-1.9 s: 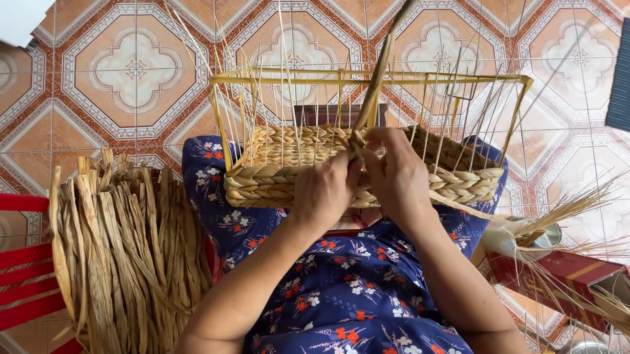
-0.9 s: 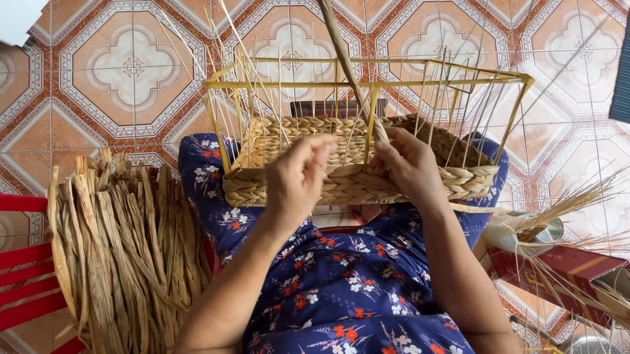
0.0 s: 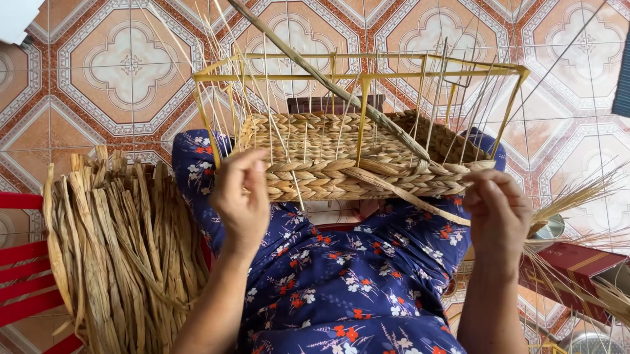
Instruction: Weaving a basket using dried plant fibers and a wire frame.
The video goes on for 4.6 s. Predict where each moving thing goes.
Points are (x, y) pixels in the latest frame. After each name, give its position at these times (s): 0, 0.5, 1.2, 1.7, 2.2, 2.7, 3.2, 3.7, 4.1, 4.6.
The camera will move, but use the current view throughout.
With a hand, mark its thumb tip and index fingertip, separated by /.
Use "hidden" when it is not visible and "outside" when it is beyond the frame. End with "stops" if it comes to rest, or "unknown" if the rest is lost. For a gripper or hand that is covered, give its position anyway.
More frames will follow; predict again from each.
long dried fiber strand: (327, 82) (320, 98) (398, 146) (504, 212) (487, 193) (488, 217) (467, 157) (441, 186) (448, 174) hidden
short dried fiber strand: (408, 197) (404, 199) (412, 200) (416, 207) (420, 212) (422, 146) (399, 200) (420, 215) (420, 214) (459, 144)
left hand: (267, 160)/(271, 154) (342, 178)/(345, 157) (342, 165)/(346, 149) (343, 166)/(353, 161) (365, 163)/(368, 149) (365, 166)/(366, 165) (363, 168)/(363, 161) (376, 167)/(392, 157) (373, 156)/(378, 159) (389, 169)/(381, 164)
right hand: (484, 180)/(480, 176) (400, 146)/(404, 136) (469, 207)/(464, 163) (514, 207)/(504, 185) (391, 203)/(395, 188) (395, 194)/(395, 174) (406, 155)/(401, 155) (425, 182)/(429, 161) (424, 186)/(433, 178) (408, 179)/(409, 167)

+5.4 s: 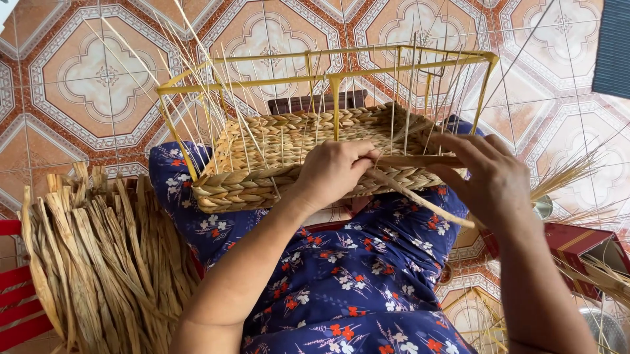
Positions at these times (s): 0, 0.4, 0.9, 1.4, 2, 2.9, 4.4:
short dried fiber strand: (418, 161) (416, 165) (424, 182) (417, 144) (427, 195) hidden (471, 162)
left hand: (370, 158)/(373, 157) (354, 150)/(357, 145) (393, 170)/(392, 168) (378, 160)/(379, 155) (389, 156)/(392, 150) (396, 160)/(390, 157) (410, 150)/(406, 139)
right hand: (429, 167)/(433, 142) (434, 177)/(444, 170) (429, 177)/(432, 170) (393, 164)/(401, 156) (427, 169)/(438, 163) (412, 169)/(411, 156) (431, 200)/(419, 184)

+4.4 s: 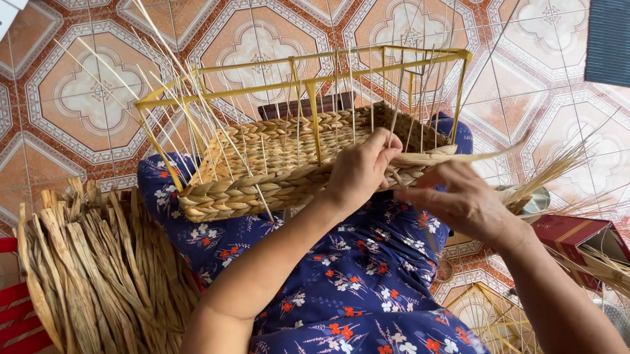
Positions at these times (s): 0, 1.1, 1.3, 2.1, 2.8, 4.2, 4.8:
woven basket with yellow wire frame: (313, 144) (308, 144) (308, 145) (302, 145) (308, 148) (291, 152) (296, 156)
short dried fiber strand: (458, 158) (429, 155) (426, 158) (435, 167) (439, 182) (422, 212) (433, 214)
left hand: (396, 149)/(393, 139) (403, 147)/(408, 147) (381, 153)/(385, 144) (235, 188)/(230, 178) (419, 183)/(417, 176) (407, 166)/(408, 164) (410, 167)/(410, 140)
right hand: (422, 198)/(408, 183) (443, 158)/(456, 150) (443, 158)/(449, 154) (454, 169)/(456, 162) (441, 207)/(445, 201) (434, 170)/(442, 151) (501, 199)/(490, 202)

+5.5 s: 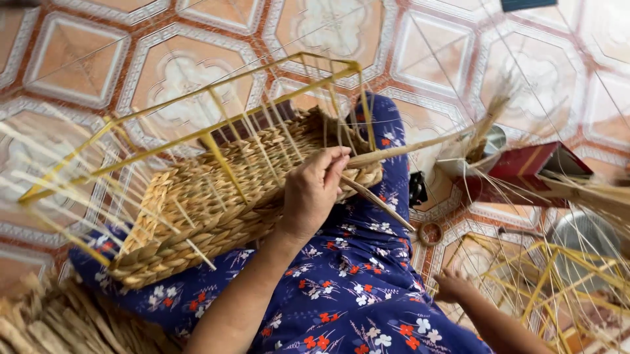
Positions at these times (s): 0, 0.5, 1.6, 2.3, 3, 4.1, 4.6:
short dried fiber strand: (379, 203) (369, 202) hidden (367, 155) (362, 152) (362, 152) (372, 144)
thick dried fiber strand: hidden hidden hidden hidden outside (353, 189) (386, 173)
left hand: (346, 161)/(347, 152) (339, 157)/(339, 149) (345, 161)/(342, 156) (345, 151)/(353, 150) outside (313, 220)/(318, 207) (347, 162)/(340, 153)

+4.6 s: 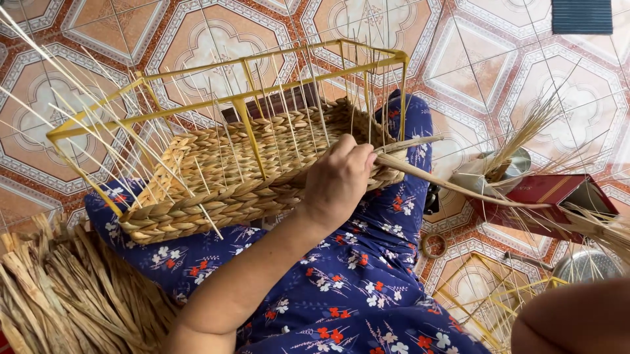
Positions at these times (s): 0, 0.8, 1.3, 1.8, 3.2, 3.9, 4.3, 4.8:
woven basket with yellow wire frame: (256, 155) (252, 151) (252, 153) (253, 153) (259, 155) (262, 157) (266, 163) (283, 142)
thick dried fiber strand: (419, 175) (478, 157) (469, 159) (411, 55) (418, 175) (427, 148) (432, 140) (453, 103)
left hand: (378, 158)/(372, 148) (380, 169)/(375, 166) (384, 143)/(376, 137) (395, 158)/(384, 153) (382, 136)/(381, 123) (394, 149)/(400, 139) (415, 132)/(410, 123) (312, 119)/(281, 124)
right hand: (534, 150)/(544, 140) (390, 155)/(385, 140) (403, 190)/(414, 176) (395, 142)/(388, 129) (432, 140)/(421, 135) (434, 150)/(430, 142) (420, 143)/(420, 136) (480, 122)/(442, 95)

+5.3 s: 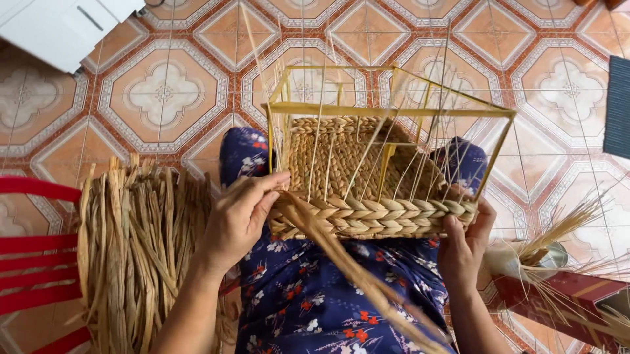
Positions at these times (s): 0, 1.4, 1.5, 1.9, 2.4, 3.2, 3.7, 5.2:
woven basket with yellow wire frame: (374, 167) (392, 162) stops
thick dried fiber strand: (359, 275) (413, 178) (414, 181) (445, 225) (427, 235) (401, 250) (368, 219) (460, 193)
left hand: (282, 195)/(287, 179) (326, 176)/(315, 176) (326, 181)/(317, 180) (309, 178)/(318, 173) (328, 189)/(326, 181) (333, 186)/(339, 179) (327, 179)/(318, 162) (355, 180)/(363, 178)
right hand: (456, 217)/(471, 196) (449, 224)/(434, 180) (494, 205)/(503, 162) (351, 210)/(356, 193) (371, 192)/(362, 170) (386, 205)/(401, 191) (368, 223)/(384, 212) (417, 205)/(421, 191)

